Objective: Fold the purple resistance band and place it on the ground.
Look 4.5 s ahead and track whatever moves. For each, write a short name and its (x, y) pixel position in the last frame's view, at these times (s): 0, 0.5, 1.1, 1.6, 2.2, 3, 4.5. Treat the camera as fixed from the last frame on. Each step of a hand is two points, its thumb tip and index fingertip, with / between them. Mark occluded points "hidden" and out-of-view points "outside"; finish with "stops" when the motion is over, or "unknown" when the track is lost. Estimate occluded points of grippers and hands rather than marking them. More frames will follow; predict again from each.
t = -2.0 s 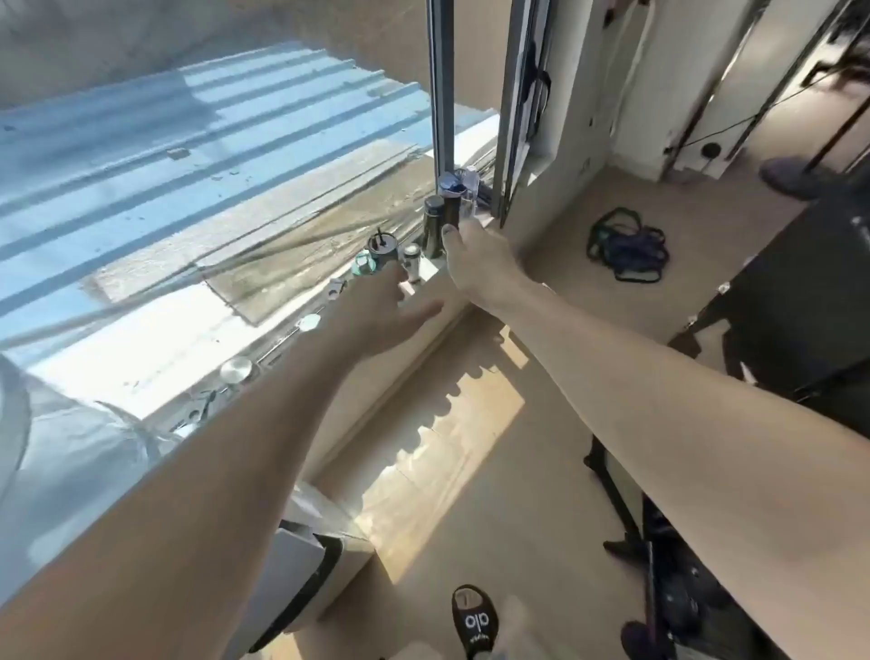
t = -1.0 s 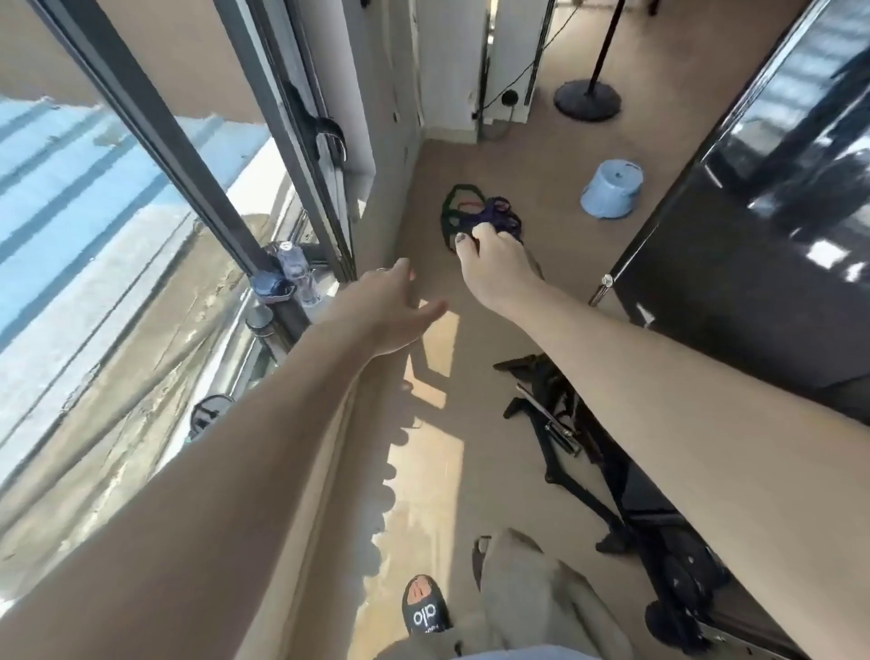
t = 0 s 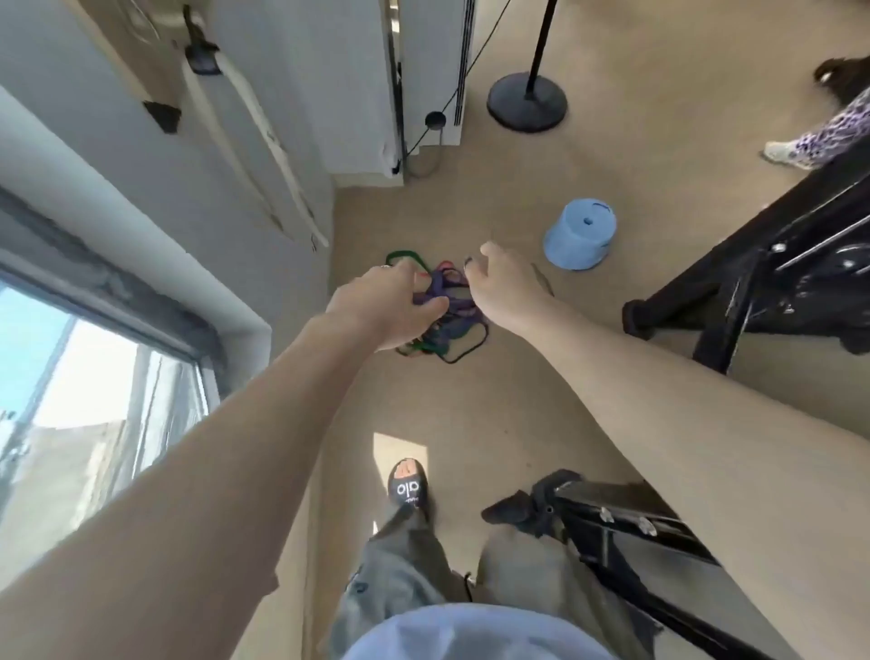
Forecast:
purple resistance band: (453, 294) (453, 294) (453, 294) (453, 294) (453, 294) (444, 292) (487, 218)
left hand: (444, 297)/(412, 280) (503, 122)/(474, 119) (515, 64)/(492, 78) (466, 46)/(450, 66) (440, 149)/(433, 165) (463, 266)/(443, 274) (486, 206)/(482, 211)
right hand: (473, 257)/(483, 249) (518, 105)/(524, 115) (516, 39)/(520, 55) (465, 29)/(470, 42) (426, 149)/(429, 156) (453, 267)/(450, 267) (469, 182)/(472, 176)

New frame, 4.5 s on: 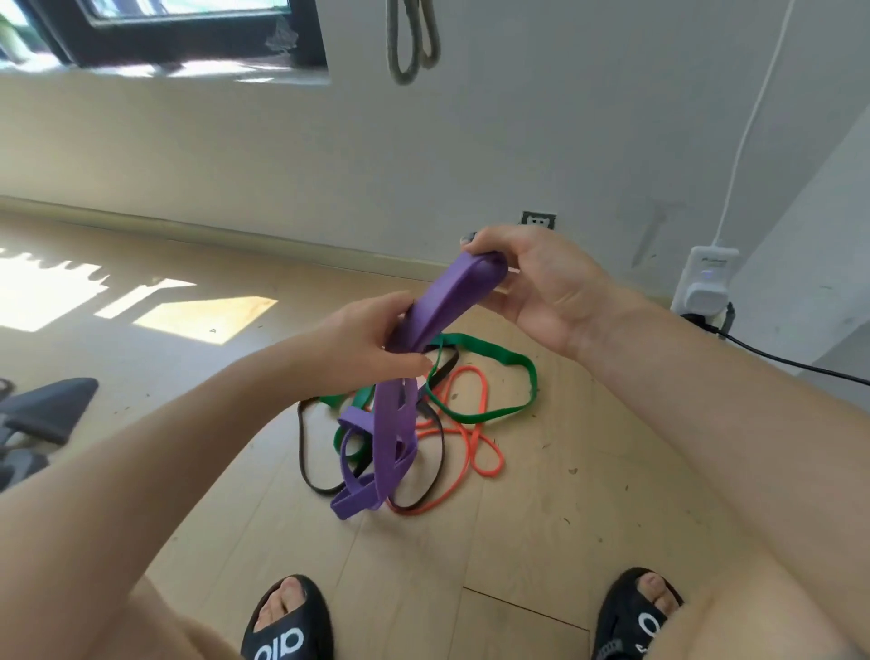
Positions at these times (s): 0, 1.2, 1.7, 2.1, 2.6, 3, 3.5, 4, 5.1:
purple resistance band: (402, 367) (410, 321) (403, 300) (400, 333) (445, 271) (439, 298) (415, 286) (410, 271) (423, 272)
left hand: (434, 362)/(417, 342) (416, 363)/(412, 338) (405, 329)/(427, 307) (418, 364)/(425, 338) (404, 339)/(423, 315) (430, 358)/(432, 321) (442, 309)/(425, 288) (404, 314)/(382, 320) (413, 315)/(400, 289)
right hand: (466, 250)/(474, 243) (505, 216)/(515, 240) (498, 286)/(482, 288) (384, 281)/(403, 301) (481, 198)/(509, 201) (517, 201)/(539, 202) (406, 246)/(413, 308) (441, 216)/(499, 240) (436, 336)/(462, 315)

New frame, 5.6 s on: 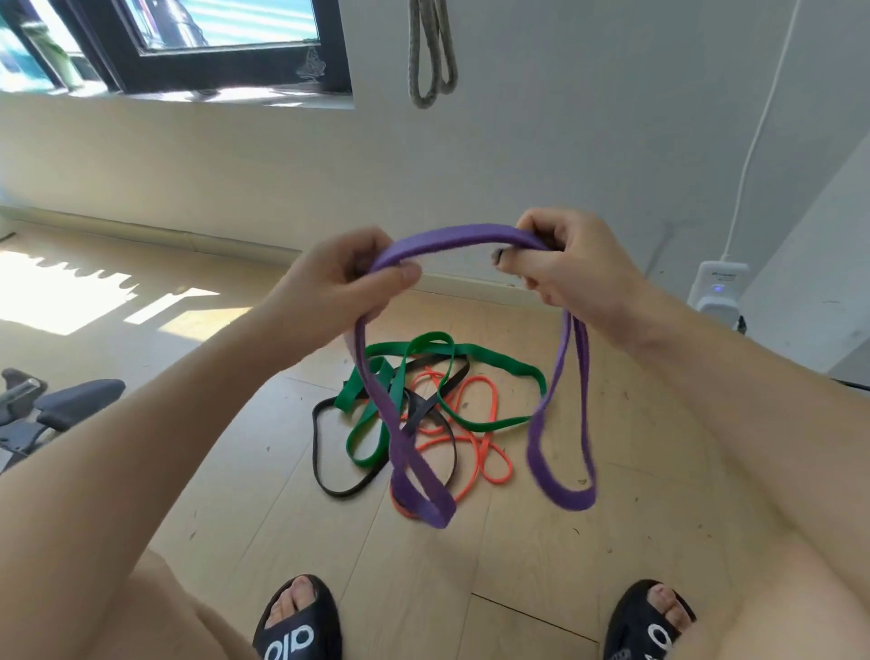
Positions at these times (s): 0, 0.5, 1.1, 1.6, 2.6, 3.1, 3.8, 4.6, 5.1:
purple resistance band: (455, 237) (429, 308) (441, 319) (445, 342) (485, 319) (466, 355) (437, 356) (758, 358) (670, 393)
left hand: (422, 274)/(401, 288) (450, 232)/(436, 249) (453, 213)/(434, 237) (458, 212)/(437, 232) (327, 374)/(329, 363) (467, 391)/(451, 367) (381, 348)/(375, 349) (560, 409)/(558, 404) (588, 431)/(583, 424)
right hand: (489, 255)/(510, 263) (455, 355)/(438, 332) (381, 379)/(402, 317) (420, 357)/(422, 352) (498, 343)/(492, 343) (485, 365)/(465, 349) (529, 399)/(520, 377) (700, 433)/(710, 431) (687, 464)/(699, 461)

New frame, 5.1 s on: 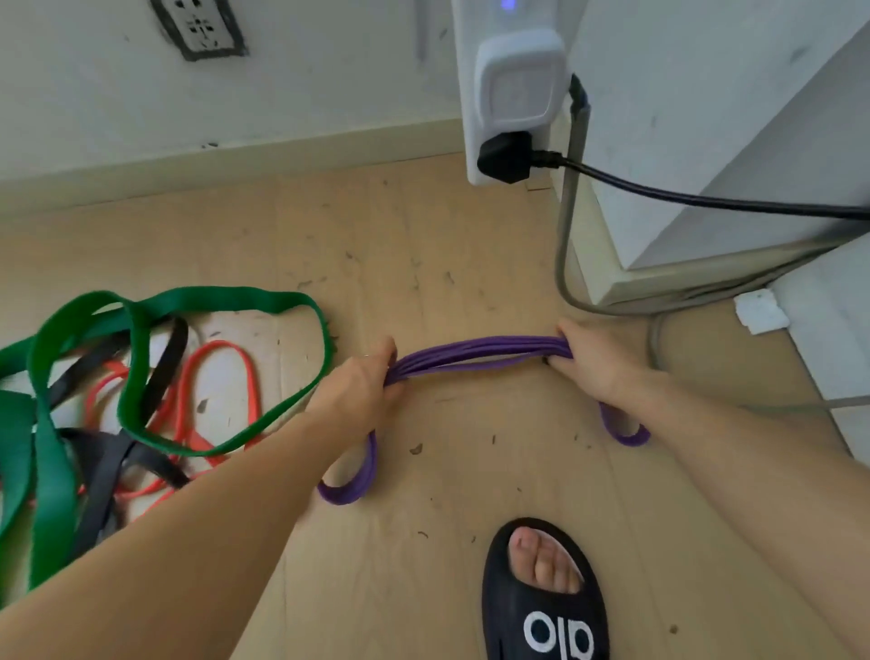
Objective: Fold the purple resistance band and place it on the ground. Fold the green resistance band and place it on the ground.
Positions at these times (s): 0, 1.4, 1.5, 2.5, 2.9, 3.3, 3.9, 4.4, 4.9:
green resistance band: (95, 333) (95, 333) (101, 357) outside outside outside outside outside outside
left hand: (405, 376)/(394, 367) (240, 432)/(240, 426) (222, 433)/(228, 431) unknown
right hand: (548, 359)/(562, 351) (287, 422)/(270, 394) (277, 432)/(276, 419) unknown

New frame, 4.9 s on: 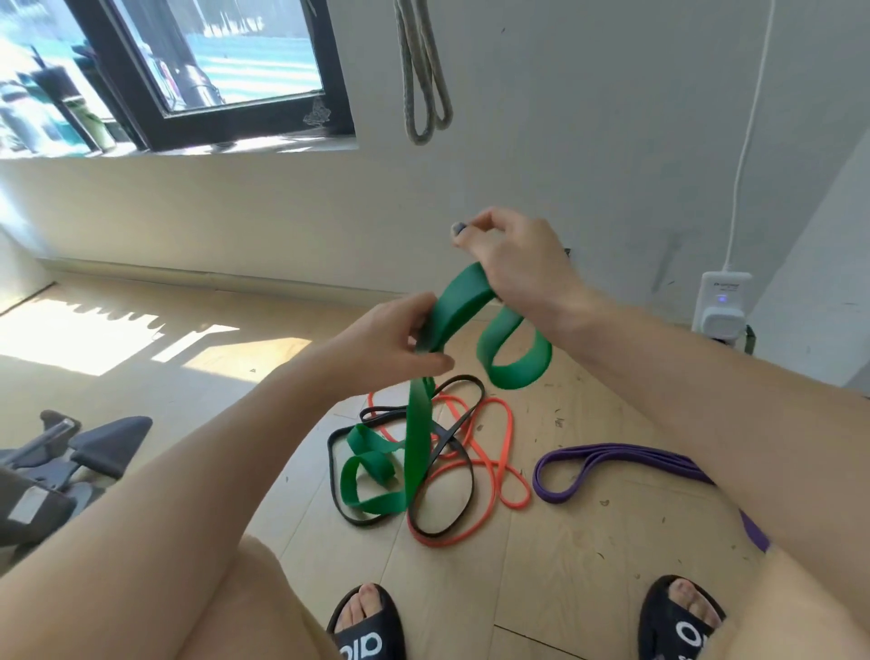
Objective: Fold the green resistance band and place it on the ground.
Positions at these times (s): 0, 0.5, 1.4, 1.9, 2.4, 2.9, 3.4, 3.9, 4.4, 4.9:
green resistance band: (435, 333) (435, 328) (449, 302) (445, 312) (440, 288) (444, 298) (448, 291) (462, 304) (453, 338) (459, 322)
left hand: (451, 363)/(443, 337) (461, 350)/(451, 345) (454, 321)/(447, 310) (452, 368)/(439, 338) (451, 313)/(436, 305) (441, 377)/(415, 359) (430, 303)/(422, 297) (431, 387)/(413, 375) (448, 357)/(442, 339) (429, 354)/(414, 341)
right hand: (451, 220)/(456, 247) (486, 268)/(472, 293) (504, 276)/(495, 321) (437, 261)/(465, 287) (454, 261)/(450, 328) (435, 244)/(489, 274) (462, 278)/(477, 326) (488, 307)/(501, 299) (461, 374)/(451, 347) (493, 368)/(479, 329)

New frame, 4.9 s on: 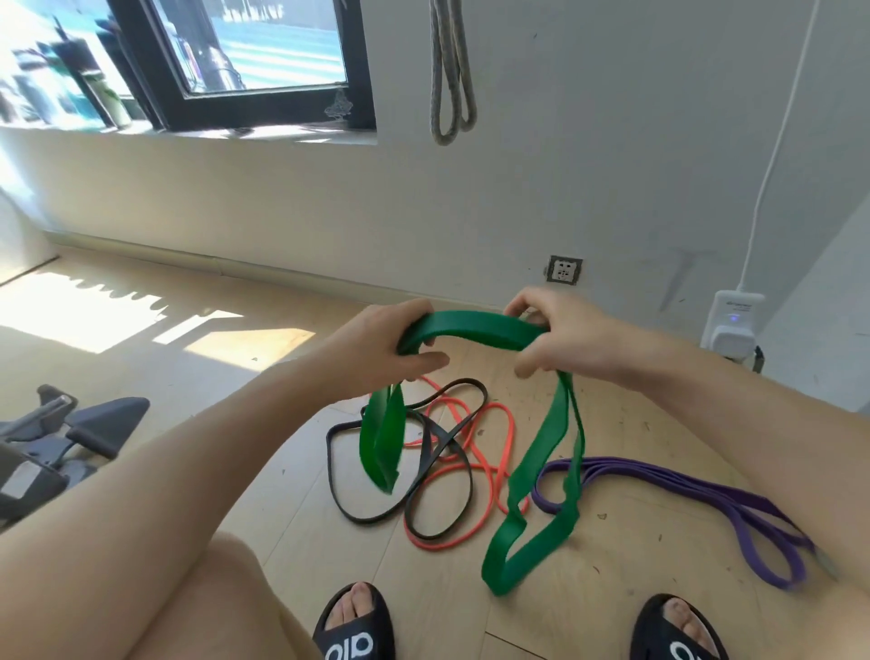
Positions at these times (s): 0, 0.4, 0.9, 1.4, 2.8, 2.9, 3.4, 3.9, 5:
green resistance band: (476, 327) (472, 327) (473, 339) (511, 368) (551, 312) (546, 307) (523, 392) (484, 341) (473, 349)
left hand: (447, 357)/(433, 344) (454, 381)/(449, 355) (447, 353)/(441, 337) (420, 409)/(428, 377) (385, 348)/(366, 367) (392, 390)/(374, 387) (479, 378)/(485, 352) (441, 352)/(424, 357) (419, 409)/(413, 399)
right hand: (511, 376)/(500, 335) (488, 360)/(483, 336) (475, 396)/(463, 345) (446, 335)/(466, 330) (535, 294)/(559, 294) (530, 295)/(551, 296) (472, 368)/(467, 351) (532, 381)/(531, 360) (507, 364)/(502, 331)

